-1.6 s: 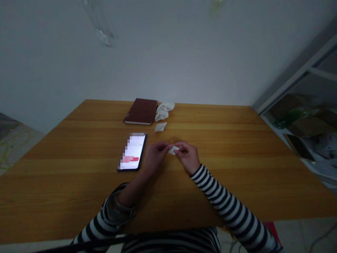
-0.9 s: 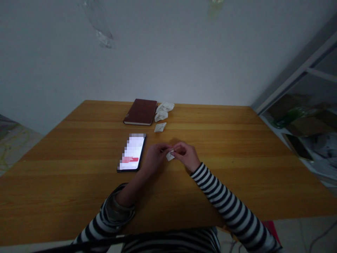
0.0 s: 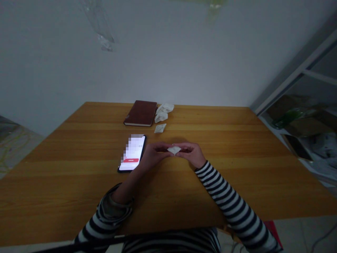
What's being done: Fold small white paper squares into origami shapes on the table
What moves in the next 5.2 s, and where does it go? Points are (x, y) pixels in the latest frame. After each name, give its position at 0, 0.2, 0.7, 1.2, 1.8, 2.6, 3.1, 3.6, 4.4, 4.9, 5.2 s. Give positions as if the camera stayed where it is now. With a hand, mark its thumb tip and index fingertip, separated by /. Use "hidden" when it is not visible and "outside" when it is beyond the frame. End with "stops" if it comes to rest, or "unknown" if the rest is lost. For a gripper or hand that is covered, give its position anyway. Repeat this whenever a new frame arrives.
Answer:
left hand: (174, 154)/(173, 148) (174, 153)/(174, 149) (173, 146)/(171, 146) (172, 144)/(169, 142) (176, 152)/(176, 143) (173, 149)/(178, 149) (173, 150)/(173, 153) (174, 147)/(173, 143) (172, 147)/(171, 149) (170, 145)/(169, 140) (167, 144)/(165, 142)
right hand: (175, 156)/(173, 146) (175, 154)/(174, 147) (175, 149)/(176, 150) (175, 147)/(178, 147) (175, 151)/(175, 145) (177, 150)/(178, 151) (171, 153)/(174, 148) (173, 150)/(173, 148) (175, 147)/(175, 149) (180, 144)/(179, 146) (184, 142)/(183, 146)

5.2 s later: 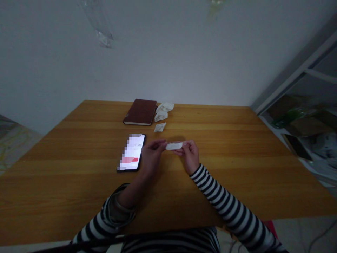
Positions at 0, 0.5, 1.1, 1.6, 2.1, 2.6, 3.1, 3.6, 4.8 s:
small folded white paper: (174, 146) (173, 150) (170, 147) (170, 151) (178, 150) (180, 146) (183, 142) (179, 146) (181, 145)
small white paper square: (160, 127) (160, 127) (160, 127) (160, 127) (160, 127) (160, 127) (169, 133) (172, 141) (180, 144)
left hand: (167, 143)/(165, 142) (169, 146)/(169, 146) (168, 144)/(169, 148) (169, 145)/(170, 147) (176, 150)/(180, 145) (169, 138)/(170, 132) (169, 133)/(164, 136) (176, 142)/(175, 137) (183, 149)/(185, 138)
right hand: (184, 142)/(183, 145) (172, 152)/(172, 146) (174, 148)/(173, 149) (170, 154)/(171, 155) (175, 149)/(173, 146) (180, 146)/(179, 142) (184, 142)/(184, 141) (178, 146)/(179, 146) unknown

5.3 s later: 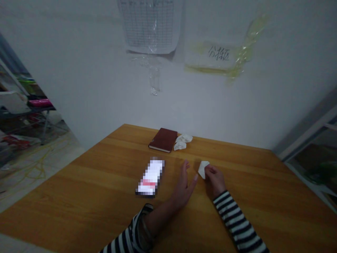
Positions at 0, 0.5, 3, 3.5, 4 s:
small folded white paper: (203, 169) (202, 144) stops
small white paper square: (203, 168) (202, 144) stops
maroon hardcover notebook: (164, 140) (164, 140) (196, 186) (185, 175) (182, 175)
left hand: (196, 177)/(187, 161) (192, 177)/(189, 164) (200, 216)/(196, 176) (171, 171)/(169, 161) (191, 202)/(189, 174)
right hand: (202, 168)/(204, 167) (202, 166)/(200, 165) (215, 171)/(210, 167) (210, 173)/(212, 164) (206, 177)/(212, 162)

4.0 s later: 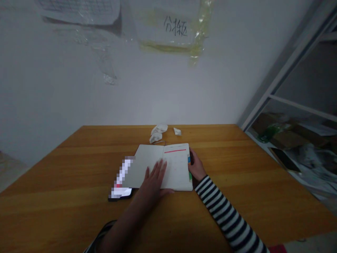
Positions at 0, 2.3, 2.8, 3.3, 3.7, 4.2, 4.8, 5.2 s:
maroon hardcover notebook: (161, 167) (160, 168) (162, 169) (173, 170) (170, 164) stops
white notebook page with red stripe: (176, 167) (176, 167) (180, 165) (188, 158) (179, 156) (183, 158) (175, 159) (170, 162)
left hand: (171, 190)/(166, 164) (134, 159)/(128, 152) (146, 160)/(143, 152) (175, 186)/(175, 164) (182, 185)/(179, 168) (180, 183)/(185, 168) (181, 184)/(180, 175) (183, 193)/(182, 176)
right hand: (182, 162)/(187, 146) (181, 154)/(179, 155) (184, 156)/(183, 157) (189, 147)/(189, 148) (172, 157)/(169, 156) (183, 148)/(178, 145) (171, 162)/(167, 156) (166, 172)/(163, 163)

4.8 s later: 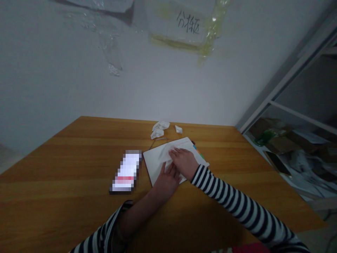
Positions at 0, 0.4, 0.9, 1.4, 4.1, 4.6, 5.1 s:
white notebook page with red stripe: (177, 156) (172, 159) (168, 158) (167, 158) (207, 160) (216, 163) (219, 162)
left hand: (182, 180)/(181, 172) (183, 190)/(183, 173) (185, 189)/(182, 169) (179, 182)/(182, 168) unknown
right hand: (174, 158)/(170, 152) (168, 168)/(165, 159) (180, 161)/(175, 152) (171, 170)/(170, 160) (214, 162)/(215, 152) (225, 172)/(227, 164) (224, 169)/(223, 162)

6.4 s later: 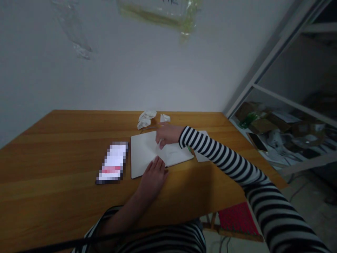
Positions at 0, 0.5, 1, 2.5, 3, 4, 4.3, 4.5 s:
white notebook page with red stripe: (203, 148) (203, 148) (203, 148) (211, 148) (224, 140) (206, 146) stops
left hand: (166, 171)/(165, 165) (163, 173)/(163, 163) (171, 189)/(172, 186) (176, 163)/(173, 154) (172, 159)/(175, 150) (166, 164)/(169, 155) stops
right hand: (160, 149)/(158, 147) (171, 136)/(167, 131) (154, 170)/(146, 170) (220, 157)/(220, 151) (227, 156)/(233, 145) (186, 162)/(179, 149) (187, 160)/(180, 150) (187, 159)/(179, 150)

